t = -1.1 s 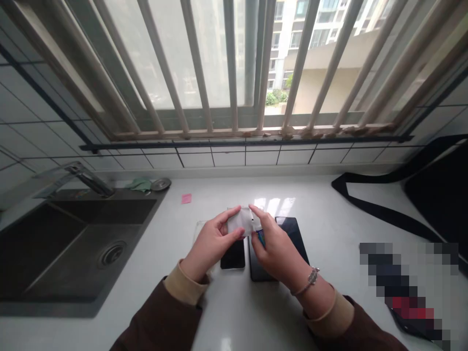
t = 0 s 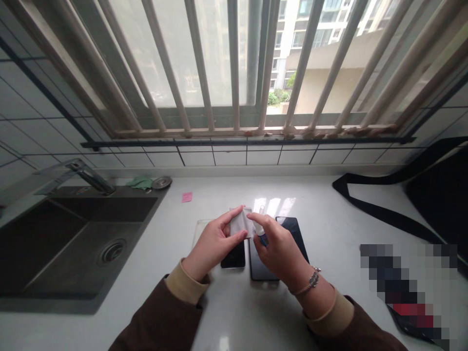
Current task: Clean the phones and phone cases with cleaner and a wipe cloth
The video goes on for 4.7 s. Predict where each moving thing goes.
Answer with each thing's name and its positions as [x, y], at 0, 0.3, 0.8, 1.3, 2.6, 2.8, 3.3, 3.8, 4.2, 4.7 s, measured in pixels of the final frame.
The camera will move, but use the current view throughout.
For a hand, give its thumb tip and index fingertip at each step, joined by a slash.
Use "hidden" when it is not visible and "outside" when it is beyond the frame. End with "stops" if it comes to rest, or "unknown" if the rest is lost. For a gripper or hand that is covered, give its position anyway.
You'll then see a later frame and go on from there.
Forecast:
light gray wipe cloth: [240, 224] [239, 223] [237, 216] [235, 212] [249, 221] [248, 222] [248, 222] [244, 225] [250, 229] [247, 227]
left hand: [248, 232]/[245, 207] [248, 231]/[244, 206] [244, 225]/[241, 202] [237, 219]/[235, 200] [248, 233]/[246, 203] [249, 233]/[246, 203] [248, 232]/[248, 205] [247, 228]/[246, 206] [252, 236]/[253, 209] [246, 228]/[245, 207]
right hand: [258, 235]/[247, 216] [257, 237]/[245, 220] [268, 213]/[258, 214] [265, 213]/[256, 225] [264, 214]/[266, 246] [262, 215]/[266, 247] [268, 211]/[267, 242] [263, 214]/[267, 244] [264, 212]/[267, 243] [260, 215]/[267, 244]

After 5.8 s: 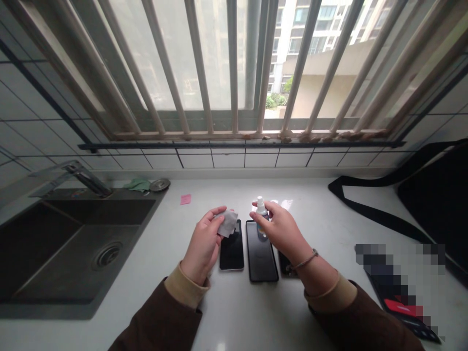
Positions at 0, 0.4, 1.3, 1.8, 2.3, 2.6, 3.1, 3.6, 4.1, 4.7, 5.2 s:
light gray wipe cloth: [227, 223] [226, 223] [234, 225] [242, 231] [252, 226] [251, 227] [253, 227] [264, 220] [249, 227] [243, 231] [233, 250]
small cleaner spray bottle: [262, 214] [247, 197] stops
clear phone case: [203, 235] [203, 235] [203, 235] [203, 235] [203, 235] [207, 241] [232, 236] [235, 237] [254, 256] [250, 258] [238, 238]
left hand: [228, 215]/[226, 208] [224, 215]/[222, 209] [227, 213]/[223, 196] [240, 220]/[233, 201] [199, 226]/[193, 230] [189, 225]/[189, 227] [235, 224]/[237, 223] [226, 215]/[236, 216] [240, 221]/[258, 220] [241, 223]/[261, 224] [223, 214]/[244, 218]
right hand: [252, 212]/[253, 206] [245, 201]/[244, 193] [252, 204]/[246, 200] [252, 224]/[239, 230] [263, 216]/[254, 218] [262, 217]/[252, 221] [261, 219]/[254, 220] [269, 214]/[263, 211] [253, 232]/[243, 221] [246, 236]/[235, 225] [237, 260]/[223, 258]

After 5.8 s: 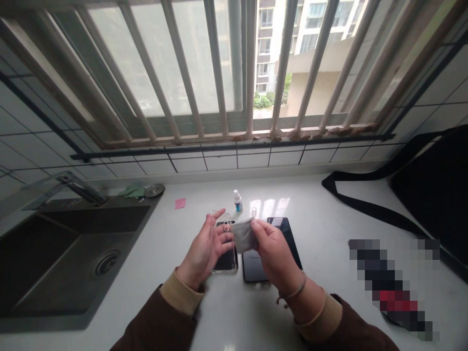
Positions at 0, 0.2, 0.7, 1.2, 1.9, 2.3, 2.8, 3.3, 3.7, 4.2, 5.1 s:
light gray wipe cloth: [244, 235] [259, 218] [225, 245] [219, 261] [231, 232] [232, 237] [228, 252] [229, 256] [251, 228] [233, 246] [228, 256]
clear phone case: [222, 242] [227, 244] [223, 244] [221, 236] [230, 249] [232, 246] [226, 237] [223, 235] [225, 236] [220, 236] [216, 231]
left hand: [212, 214]/[226, 210] [219, 215]/[234, 213] [217, 214]/[228, 212] [207, 211]/[218, 208] [228, 220]/[238, 222] [225, 219]/[233, 217] [212, 213]/[221, 213] [209, 214]/[218, 209] [208, 220]/[220, 204] [209, 223]/[216, 203] [227, 223]/[218, 206]
right hand: [252, 220]/[243, 229] [264, 212]/[258, 212] [233, 250]/[218, 248] [227, 265]/[214, 265] [242, 240]/[228, 229] [238, 244]/[229, 241] [236, 254]/[225, 257] [234, 253]/[226, 259] [255, 221]/[247, 222] [238, 246]/[229, 246] [232, 246]/[224, 244]

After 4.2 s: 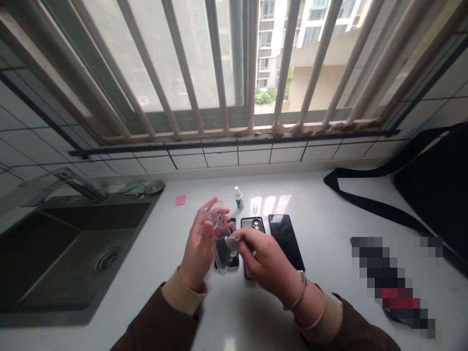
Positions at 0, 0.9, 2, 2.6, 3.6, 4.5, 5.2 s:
light gray wipe cloth: [233, 244] [228, 254] [260, 218] [224, 238] [214, 255] [225, 236] [215, 254]
clear phone case: [222, 238] [220, 231] [225, 246] [226, 249] [214, 234] [228, 252] [204, 233]
left hand: [209, 220]/[216, 201] [227, 221]/[218, 203] [208, 211]/[233, 211] [212, 214]/[235, 215] [200, 209]/[216, 205] [221, 216]/[238, 212] [194, 212]/[207, 206]
right hand: [239, 243]/[230, 244] [233, 244]/[225, 242] [266, 213]/[258, 210] [238, 251]/[216, 234] [229, 266]/[203, 254] [237, 245]/[220, 232] [227, 263]/[206, 255]

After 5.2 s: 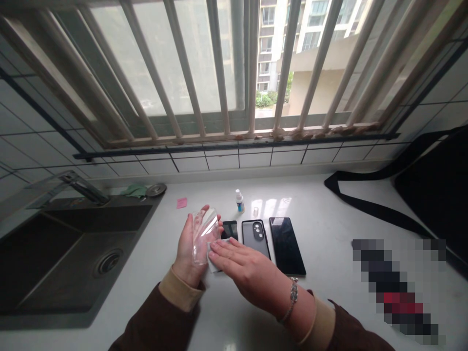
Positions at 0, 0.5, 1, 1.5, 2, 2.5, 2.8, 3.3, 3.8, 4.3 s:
light gray wipe cloth: [216, 256] [227, 236] [240, 228] [243, 228] [245, 229] [240, 233] [229, 246] [230, 244] [229, 251] [227, 254]
clear phone case: [205, 236] [223, 245] [229, 261] [228, 260] [231, 260] [231, 251] [220, 241] [209, 238] [204, 237] [201, 232]
left hand: [195, 215]/[208, 209] [211, 213]/[228, 208] [233, 226]/[247, 221] [231, 225]/[245, 220] [229, 221]/[238, 232] [222, 216]/[226, 224] [198, 213]/[208, 216] [188, 212]/[200, 211] [182, 212]/[190, 214] [214, 224]/[194, 221]
right hand: [228, 266]/[207, 257] [239, 248]/[222, 233] [247, 241]/[235, 219] [248, 232]/[237, 225] [251, 229]/[243, 233] [245, 231]/[239, 236] [235, 242]/[230, 254] [237, 240]/[227, 235] [231, 247]/[224, 254] [227, 249]/[222, 255]

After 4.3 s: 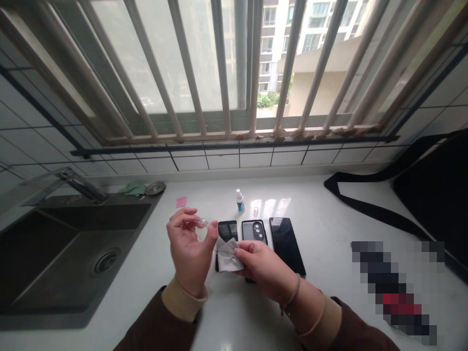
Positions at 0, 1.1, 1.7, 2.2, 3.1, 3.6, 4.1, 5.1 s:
light gray wipe cloth: [228, 254] [222, 254] [238, 239] [236, 240] [249, 229] [254, 225] [247, 233] [248, 230]
clear phone case: [203, 232] [207, 234] [218, 227] [210, 225] [221, 233] [236, 243] [237, 261] [228, 238]
left hand: [216, 224]/[195, 220] [205, 209]/[195, 213] [224, 217]/[220, 211] [211, 217]/[213, 202] [205, 219]/[236, 217] [229, 226]/[248, 229] [244, 237]/[256, 256] [224, 218]/[237, 228]
right hand: [228, 249]/[222, 255] [235, 260]/[217, 254] [245, 238]/[234, 228] [238, 235]/[232, 231] [251, 225]/[244, 223] [259, 225]/[251, 217] [257, 234]/[245, 221] [252, 228]/[244, 226]

